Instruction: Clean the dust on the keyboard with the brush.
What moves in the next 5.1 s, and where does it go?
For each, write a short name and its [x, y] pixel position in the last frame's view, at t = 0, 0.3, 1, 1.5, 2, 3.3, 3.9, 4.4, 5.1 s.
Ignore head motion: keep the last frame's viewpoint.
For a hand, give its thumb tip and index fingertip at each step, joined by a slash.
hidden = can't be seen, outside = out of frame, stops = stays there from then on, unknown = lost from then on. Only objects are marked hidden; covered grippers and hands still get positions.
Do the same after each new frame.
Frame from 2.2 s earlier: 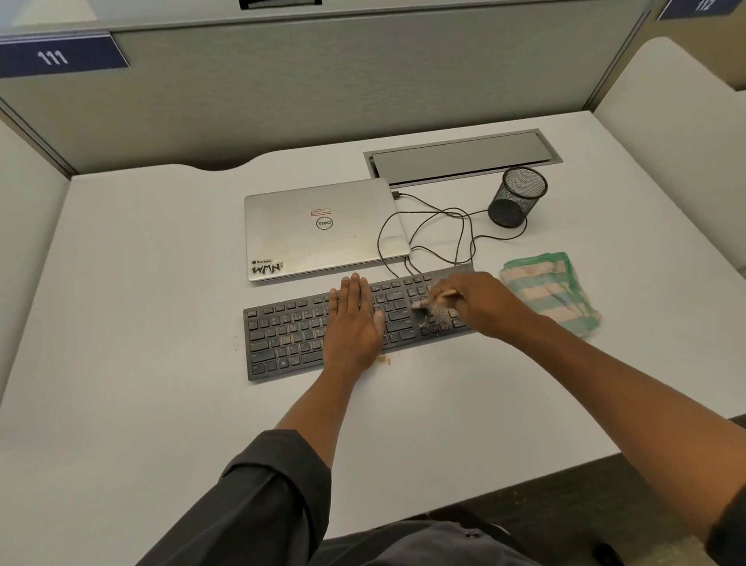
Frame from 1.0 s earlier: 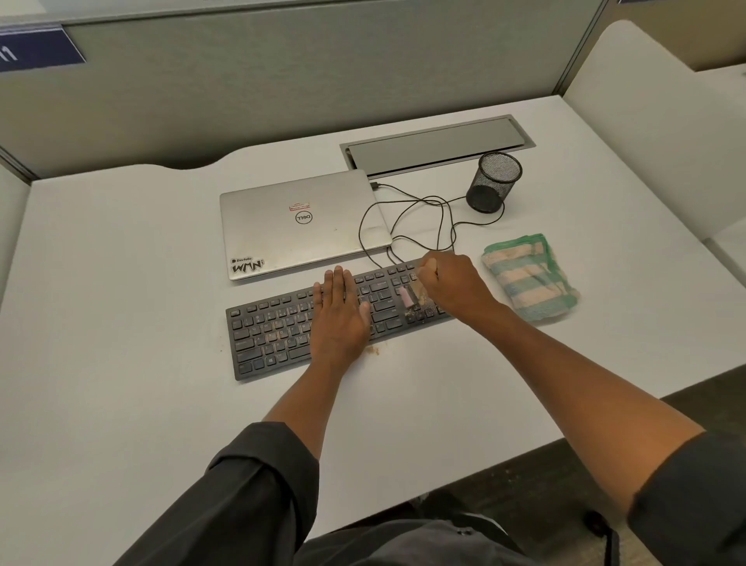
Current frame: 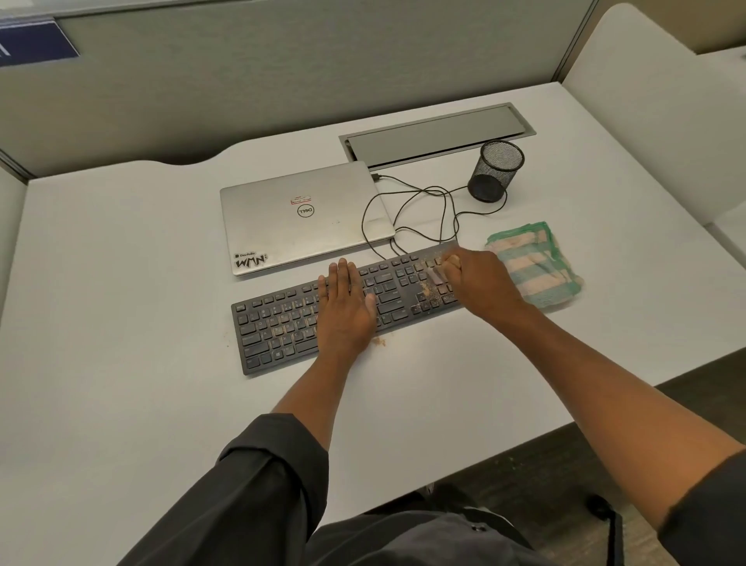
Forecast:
small wooden-handled brush: [443, 270] [434, 276] [431, 286] [417, 282] [421, 291] [422, 303] [420, 296] [427, 282] [436, 289]
right hand: [449, 260]/[445, 270] [441, 272]/[431, 274] [432, 286]/[424, 289] [423, 276]/[412, 279] [423, 288]/[414, 289] [430, 276]/[427, 286] [434, 270]/[427, 274] [443, 268]/[434, 271] [452, 267]/[444, 273]

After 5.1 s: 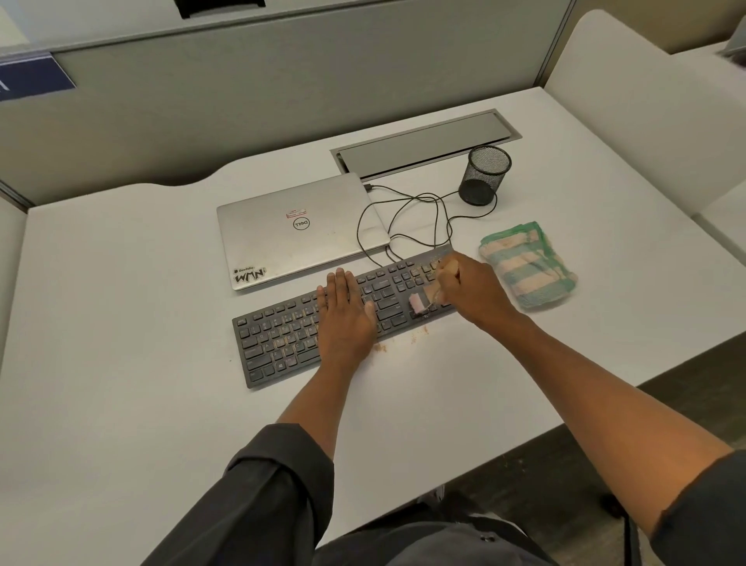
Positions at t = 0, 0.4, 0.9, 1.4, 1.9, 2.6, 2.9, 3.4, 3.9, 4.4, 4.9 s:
small wooden-handled brush: [432, 293] [435, 297] [441, 287] [427, 261] [415, 250] [431, 258] [423, 252] [439, 249] [445, 246] [452, 266] [453, 264]
right hand: [447, 270]/[440, 277] [451, 271]/[445, 278] [454, 267]/[448, 274] [437, 251]/[430, 253] [424, 234]/[420, 244] [436, 243]/[432, 248] [426, 242]/[422, 245] [450, 236]/[443, 242] [459, 231]/[453, 236] [458, 230]/[457, 245] [461, 257]/[456, 268]

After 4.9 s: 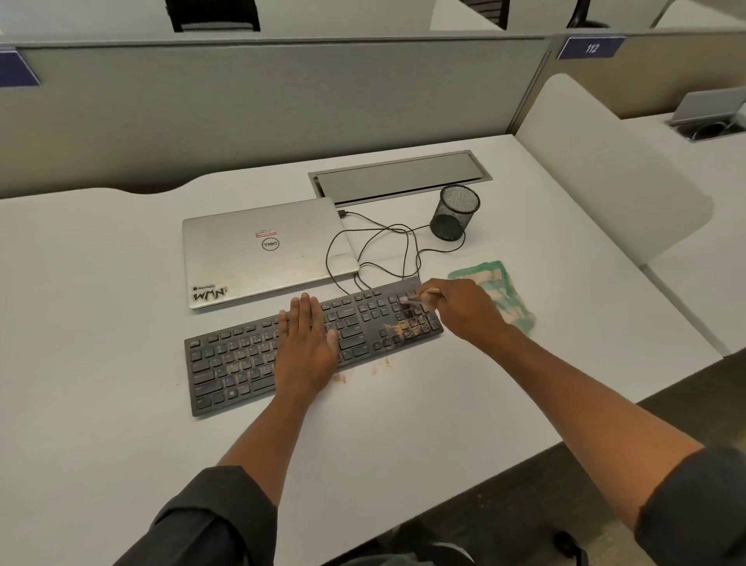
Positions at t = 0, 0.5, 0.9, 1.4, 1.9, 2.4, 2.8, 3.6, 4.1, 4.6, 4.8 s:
small wooden-handled brush: [417, 299] [424, 300] [425, 278] [446, 298] [447, 304] [444, 310] [453, 318] [406, 328] [431, 302] [427, 300] [424, 270]
right hand: [426, 292]/[421, 303] [427, 295]/[425, 306] [440, 273]/[437, 275] [452, 279]/[451, 293] [451, 294]/[449, 305] [448, 302]/[448, 309] [458, 314]/[455, 319] [419, 317]/[410, 326] [437, 290]/[435, 301] [431, 289]/[430, 297] [436, 265]/[429, 268]

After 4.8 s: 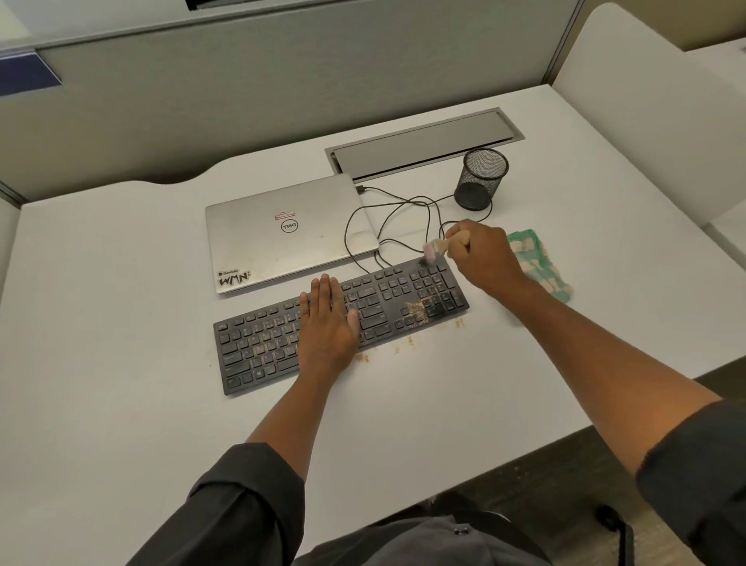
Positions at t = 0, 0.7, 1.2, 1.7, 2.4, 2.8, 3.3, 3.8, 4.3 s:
small wooden-handled brush: [444, 245] [454, 261] [438, 270] [429, 274] [422, 254] [413, 252] [430, 268] [427, 261] [458, 269]
right hand: [456, 239]/[450, 242] [456, 244]/[462, 262] [439, 267]/[439, 277] [433, 275]/[426, 278] [426, 249]/[420, 254] [411, 249]/[408, 252] [440, 261]/[434, 267] [431, 255]/[427, 260] [459, 269]/[457, 276]

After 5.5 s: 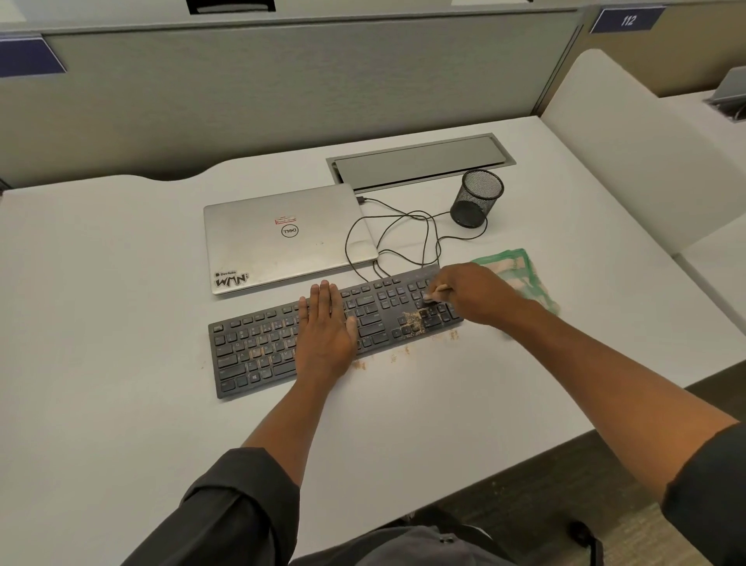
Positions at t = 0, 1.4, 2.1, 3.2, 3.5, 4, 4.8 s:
small wooden-handled brush: [435, 293] [457, 298] [448, 303] [436, 295] [420, 308] [451, 309] [463, 296]
right hand: [436, 295]/[429, 300] [463, 293]/[457, 300] [460, 308]/[448, 309] [445, 293]/[436, 294] [431, 309]/[419, 312] [462, 291]/[465, 308] [472, 281]/[468, 300]

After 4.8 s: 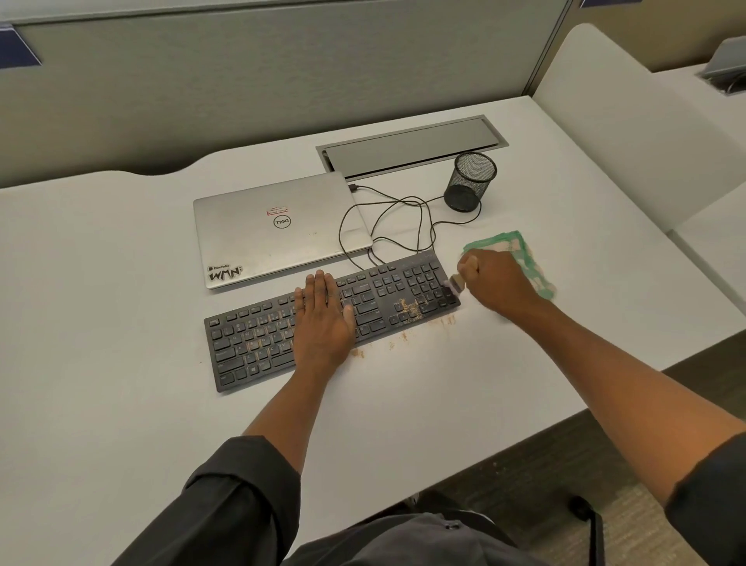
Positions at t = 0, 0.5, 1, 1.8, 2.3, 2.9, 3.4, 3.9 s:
small wooden-handled brush: [459, 280] [431, 279] [427, 296] [429, 290] [429, 285] [426, 271] [424, 288] [426, 275]
right hand: [467, 264]/[464, 283] [443, 263]/[439, 273] [431, 286]/[429, 294] [432, 272]/[433, 280] [436, 259]/[436, 269] [438, 252]/[433, 259] [433, 263]/[429, 272] [437, 256]/[431, 264]

